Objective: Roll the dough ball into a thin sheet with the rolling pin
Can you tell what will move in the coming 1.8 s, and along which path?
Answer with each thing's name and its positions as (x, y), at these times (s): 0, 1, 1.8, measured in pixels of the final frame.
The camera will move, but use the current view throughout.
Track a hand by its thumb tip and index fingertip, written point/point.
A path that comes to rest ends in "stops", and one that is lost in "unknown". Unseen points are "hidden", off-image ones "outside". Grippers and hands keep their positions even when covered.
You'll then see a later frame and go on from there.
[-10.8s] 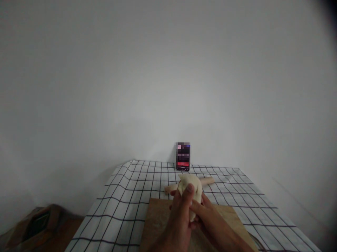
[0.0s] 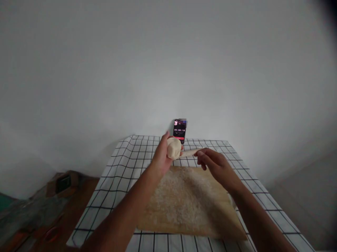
right hand: (199, 153)/(196, 160) (185, 167)/(187, 173) (185, 167)/(186, 173)

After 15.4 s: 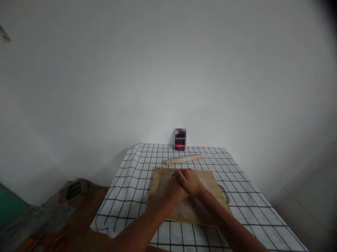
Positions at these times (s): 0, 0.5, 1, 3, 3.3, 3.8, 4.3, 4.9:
left hand: (193, 177)/(192, 175) (196, 192)/(196, 185) (192, 182)/(194, 183) (191, 189)/(191, 181) (195, 188)/(194, 180) (197, 181)/(200, 177) (193, 183)/(198, 184) (189, 180)/(190, 179)
right hand: (175, 170)/(174, 181) (181, 173)/(175, 180) (193, 163)/(186, 168) unknown

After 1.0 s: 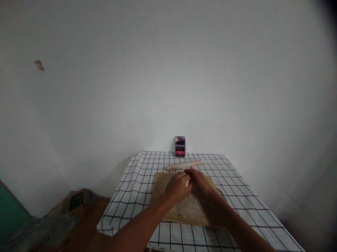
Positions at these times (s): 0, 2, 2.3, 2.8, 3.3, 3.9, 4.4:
left hand: (190, 185)/(193, 186) (190, 192)/(190, 185) (194, 190)/(193, 184) (194, 183)/(197, 179) (191, 185)/(195, 186) (188, 182)/(189, 182) (189, 186)/(190, 182)

